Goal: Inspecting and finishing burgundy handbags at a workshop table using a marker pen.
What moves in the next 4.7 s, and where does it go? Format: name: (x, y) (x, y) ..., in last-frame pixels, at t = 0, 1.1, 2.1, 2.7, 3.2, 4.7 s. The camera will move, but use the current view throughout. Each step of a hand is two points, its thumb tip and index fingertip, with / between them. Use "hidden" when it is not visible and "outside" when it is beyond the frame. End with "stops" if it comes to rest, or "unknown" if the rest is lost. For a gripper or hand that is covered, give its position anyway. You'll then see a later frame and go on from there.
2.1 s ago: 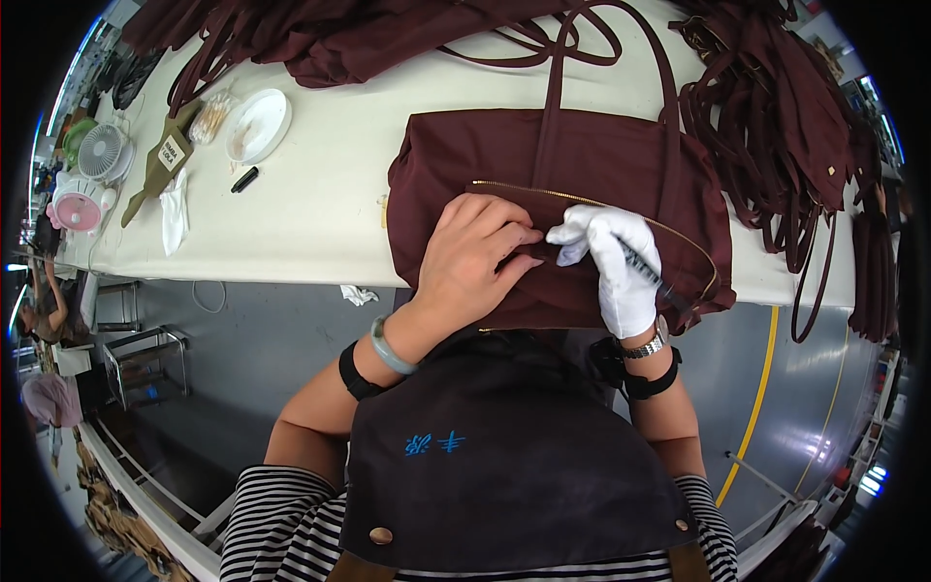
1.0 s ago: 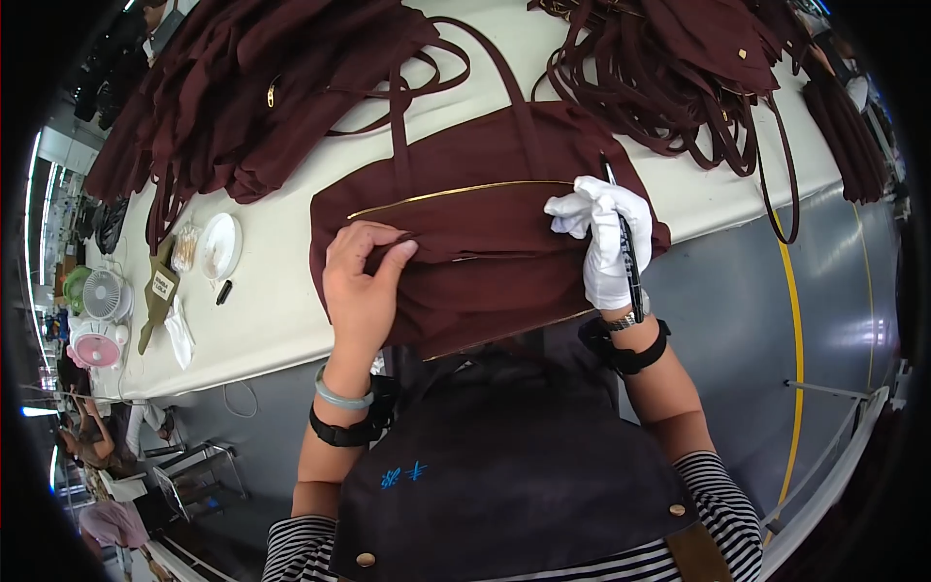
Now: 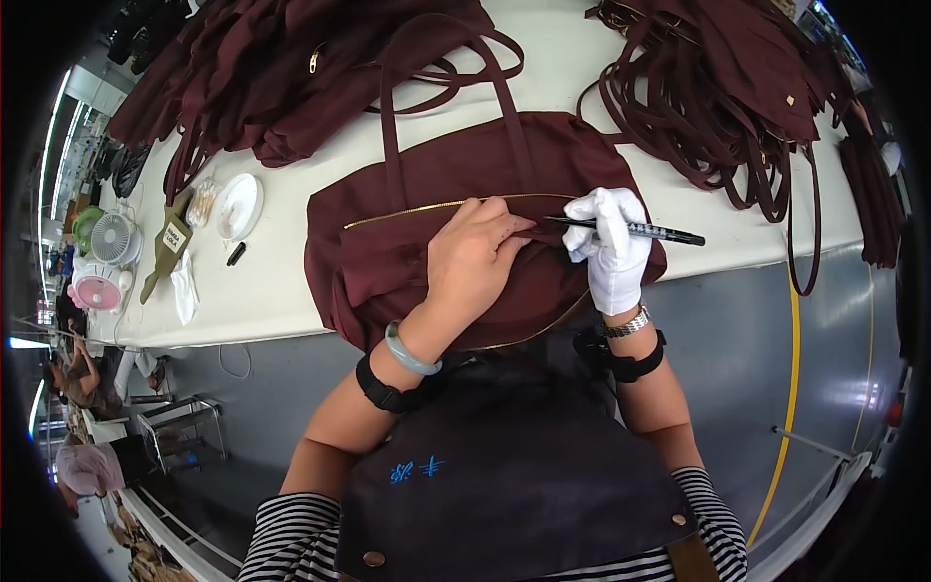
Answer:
black marker pen: (628, 228) (626, 242) (584, 281) (620, 270) (610, 273) (590, 263)
right hand: (598, 192)/(584, 207) (582, 210)/(574, 222) (544, 259)/(538, 245) (580, 244)/(582, 234) (568, 238)/(572, 224) (559, 253)/(571, 237)

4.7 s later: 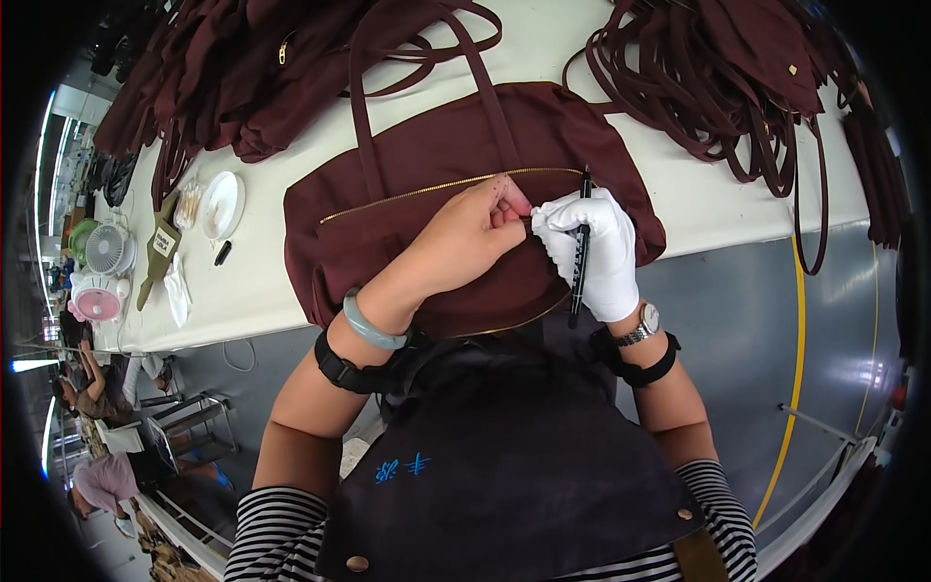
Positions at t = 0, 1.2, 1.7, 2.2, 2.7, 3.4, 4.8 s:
black marker pen: (582, 244) (577, 245) (579, 249) (586, 246) (584, 247) (587, 245) (562, 265)
left hand: (518, 228)/(521, 217) (512, 228)/(517, 218) (518, 230)/(522, 218) (520, 235)/(523, 218) (515, 236)/(524, 219) (522, 242)/(528, 217) (515, 249)/(505, 242)
right hand: (548, 234)/(559, 217) (549, 233)/(559, 218) (550, 229)/(562, 219) (557, 217)/(564, 213) (558, 216)/(562, 215) (556, 220)/(562, 213) (530, 249)/(545, 237)

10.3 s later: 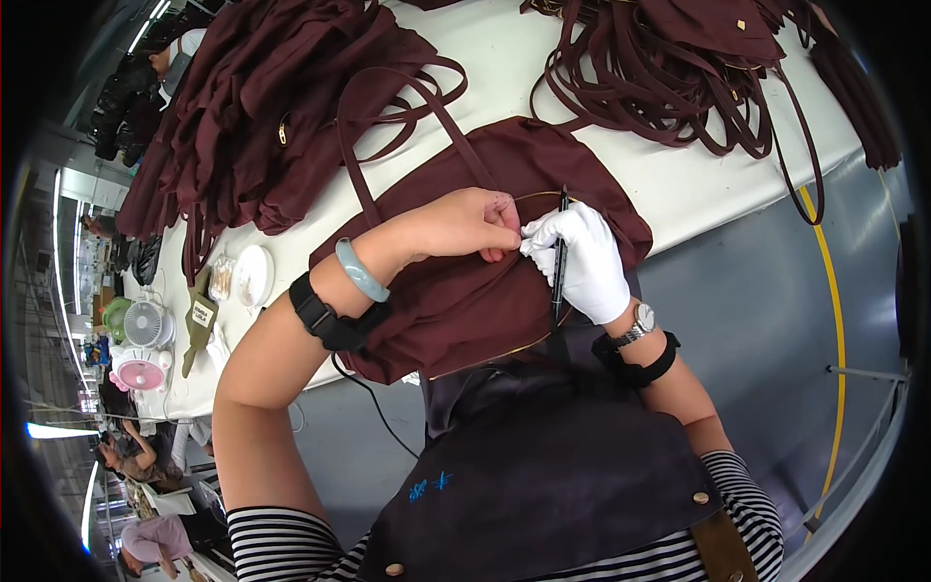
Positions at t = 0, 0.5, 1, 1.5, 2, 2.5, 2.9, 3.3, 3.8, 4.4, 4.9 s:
burgundy handbag with gold zipper: (480, 247) (479, 247) (477, 246) (472, 256) (477, 246) (477, 242) (474, 246) (472, 248) (475, 241) (462, 258) (460, 257)
black marker pen: (560, 258) (558, 258) (558, 254) (544, 272) (539, 257) (550, 261) (549, 261) (549, 266) (577, 255) (581, 283) (582, 279)
left hand: (512, 243)/(514, 241) (510, 241)/(513, 238) (507, 241)/(511, 239) (500, 261)/(502, 253) (502, 250)/(500, 244) (509, 251)/(502, 245) (505, 251)/(501, 243) (505, 256)/(507, 247) (547, 330)/(535, 324) (525, 248)/(519, 235) (524, 250)/(516, 241)
right hand: (535, 251)/(544, 237) (534, 251)/(542, 239) (535, 250)/(540, 238) (520, 266)/(525, 258) (521, 255)/(527, 243) (524, 257)/(533, 246) (522, 255)/(533, 245) (525, 257)/(537, 247) (544, 245)/(556, 241) (546, 251)/(551, 249) (550, 269)/(548, 260)

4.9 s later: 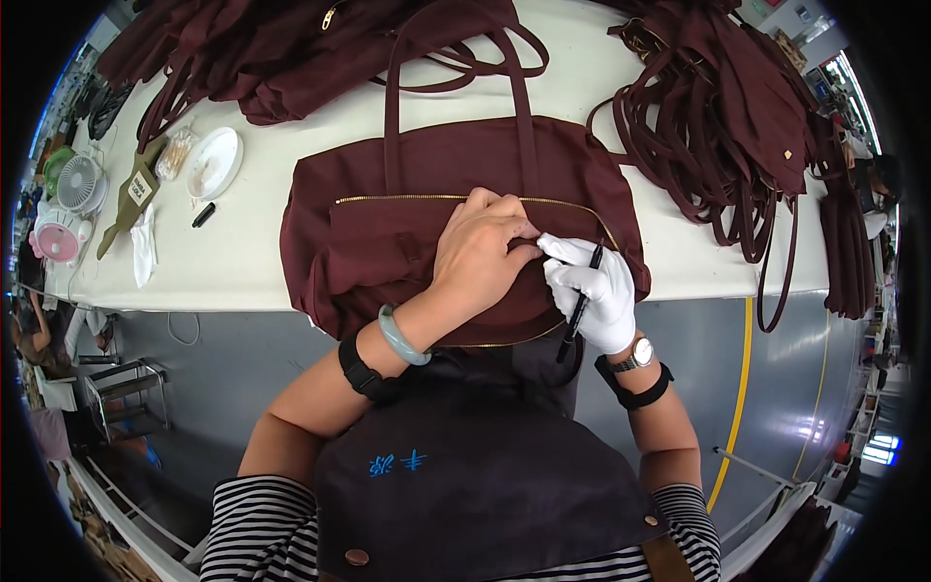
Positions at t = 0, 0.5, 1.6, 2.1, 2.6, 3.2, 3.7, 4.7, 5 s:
burgundy handbag with gold zipper: (464, 230) (463, 230) (466, 230) (469, 228) (476, 235) (478, 231) (496, 219) (474, 229) (466, 231)
black marker pen: (582, 301) (582, 302) (571, 304) (593, 296) (549, 308) (538, 297) (586, 297) (600, 315) (577, 304)
left hand: (528, 249)/(524, 237) (533, 253)/(526, 238) (523, 255)/(531, 240) (526, 254)/(526, 238) (503, 266)/(504, 254) (496, 256)/(505, 245) (531, 247)/(539, 235) (529, 254)/(534, 237) (532, 248)/(530, 237)
right hand: (548, 278)/(562, 272) (547, 269)/(563, 271) (538, 278)/(547, 274) (552, 263)/(575, 261) (522, 289)/(526, 285) (517, 288)/(520, 273) (554, 271)/(567, 269) (559, 281)/(580, 283) (542, 277)/(553, 265)

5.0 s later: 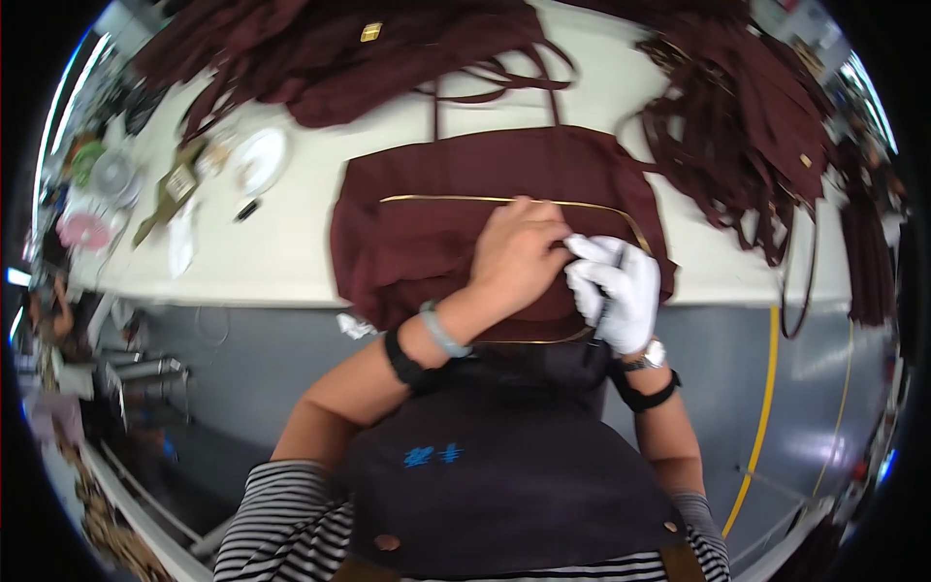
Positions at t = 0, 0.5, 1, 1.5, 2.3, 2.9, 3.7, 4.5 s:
burgundy handbag with gold zipper: (502, 233) (486, 236) (486, 243) (489, 222) (508, 206) (510, 208) (493, 213) (490, 204)
black marker pen: (605, 303) (628, 321) (622, 336) (608, 334) (587, 320) (569, 305) (560, 304) (530, 304)
left hand: (563, 250)/(562, 240) (571, 256)/(577, 226) (423, 300)/(431, 287) (468, 307)/(460, 283) (486, 265)/(482, 253) (479, 276)/(486, 262) (482, 274)/(479, 259) (474, 265)/(477, 257)
right hand: (572, 277)/(583, 264) (596, 283)/(616, 284) (585, 303)/(608, 304) (571, 307)/(584, 299) (543, 288)/(564, 279) (528, 280)/(538, 271) (520, 275)/(523, 264) (510, 292)/(490, 281)

